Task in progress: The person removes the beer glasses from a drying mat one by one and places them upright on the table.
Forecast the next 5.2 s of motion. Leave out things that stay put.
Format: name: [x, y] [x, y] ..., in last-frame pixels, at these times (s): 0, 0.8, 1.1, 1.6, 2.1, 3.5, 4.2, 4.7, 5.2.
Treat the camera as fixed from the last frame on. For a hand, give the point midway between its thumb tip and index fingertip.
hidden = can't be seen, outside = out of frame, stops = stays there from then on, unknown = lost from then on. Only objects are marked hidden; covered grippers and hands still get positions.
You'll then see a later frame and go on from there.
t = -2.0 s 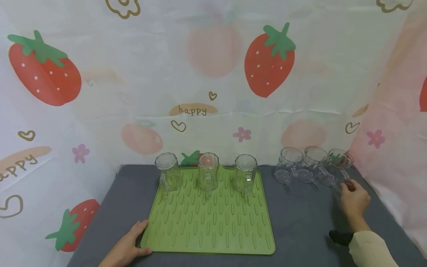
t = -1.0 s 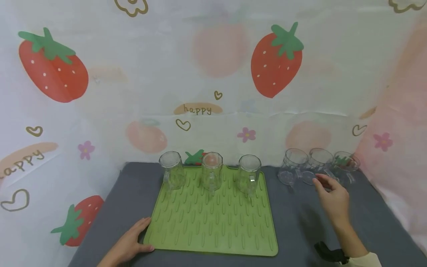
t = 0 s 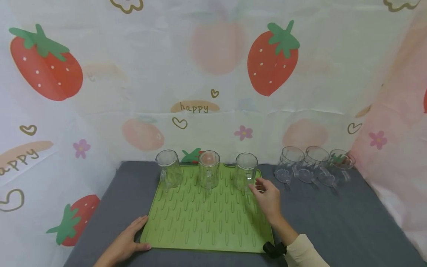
clear beer mug with handle: [246, 172] [246, 172] [246, 172] [246, 172] [244, 173] [256, 162] [257, 162] [258, 160] [255, 165]
right hand: [247, 178] [243, 180] [246, 179] [250, 178] [251, 178] [268, 171] [272, 172] [272, 174] [269, 176]

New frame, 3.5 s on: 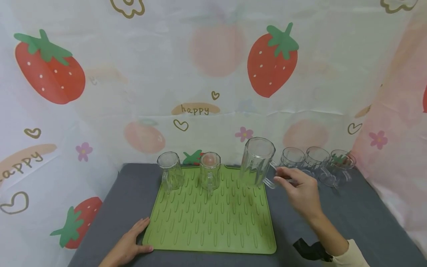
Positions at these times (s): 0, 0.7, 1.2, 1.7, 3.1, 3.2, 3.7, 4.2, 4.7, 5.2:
clear beer mug with handle: [257, 162] [258, 163] [259, 161] [256, 165] [258, 169] [256, 170] [250, 171] [244, 170] [243, 173] [242, 173]
left hand: [156, 226] [155, 226] [156, 226] [156, 226] [170, 197] [176, 189] [201, 161] [223, 155] [236, 157] [236, 159]
right hand: [269, 172] [273, 172] [273, 174] [271, 177] [271, 179] [270, 180] [265, 181] [261, 181] [258, 183] [257, 183]

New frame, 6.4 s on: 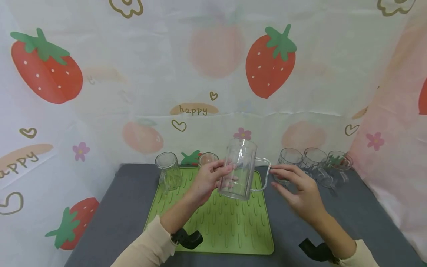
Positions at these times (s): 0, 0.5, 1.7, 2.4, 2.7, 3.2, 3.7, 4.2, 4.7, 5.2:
clear beer mug with handle: [238, 169] [238, 175] [238, 181] [238, 182] [236, 182] [242, 181] [241, 181] [241, 182] [244, 179] [259, 169]
left hand: [229, 161] [227, 167] [226, 173] [225, 173] [225, 174] [229, 174] [229, 174] [228, 175] [228, 174] [216, 174]
right hand: [264, 173] [267, 171] [261, 174] [259, 176] [258, 177] [263, 178] [264, 176] [262, 178] [265, 177] [279, 172]

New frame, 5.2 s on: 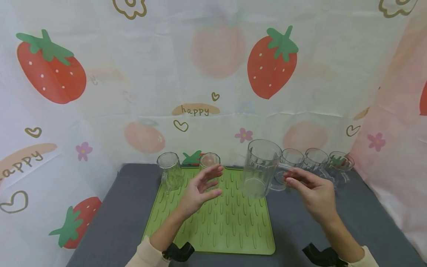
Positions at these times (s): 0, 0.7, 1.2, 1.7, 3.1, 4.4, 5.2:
clear beer mug with handle: [260, 169] [285, 168] [295, 178] [299, 188] [297, 197] stops
left hand: [218, 174] [180, 182] [165, 194] [157, 202] [156, 223] stops
right hand: [280, 172] [299, 177] [306, 188] [308, 195] [300, 207] [304, 189] [245, 179]

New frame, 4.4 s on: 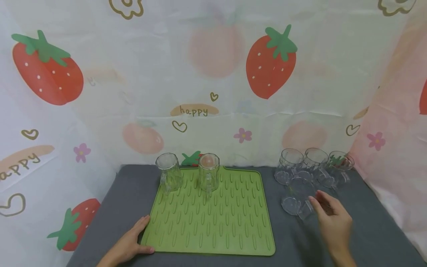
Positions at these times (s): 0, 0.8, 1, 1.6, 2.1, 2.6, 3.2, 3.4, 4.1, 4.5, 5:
clear beer mug with handle: [209, 173] [209, 173] [209, 173] [209, 173] [209, 172] [210, 171] [213, 171] [213, 172] [216, 174] [222, 176] [232, 179]
right hand: [304, 189] [244, 179] [231, 180] [210, 180] [204, 181] [208, 179] [216, 177] [217, 177] [223, 178] [232, 181] [245, 186]

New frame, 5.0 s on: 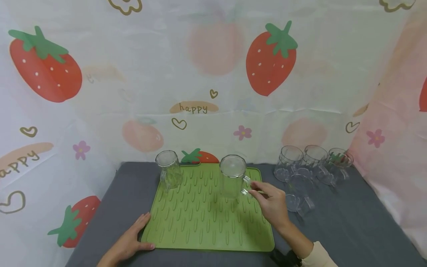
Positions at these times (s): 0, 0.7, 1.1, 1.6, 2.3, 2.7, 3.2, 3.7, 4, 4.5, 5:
clear beer mug with handle: [232, 177] [241, 177] [242, 177] [240, 177] [239, 184] [240, 183] [240, 183] [238, 183] [237, 184] [233, 185] [230, 185]
right hand: [245, 183] [255, 185] [257, 185] [256, 184] [255, 189] [257, 189] [258, 190] [256, 191] [255, 191] [251, 193] [249, 196]

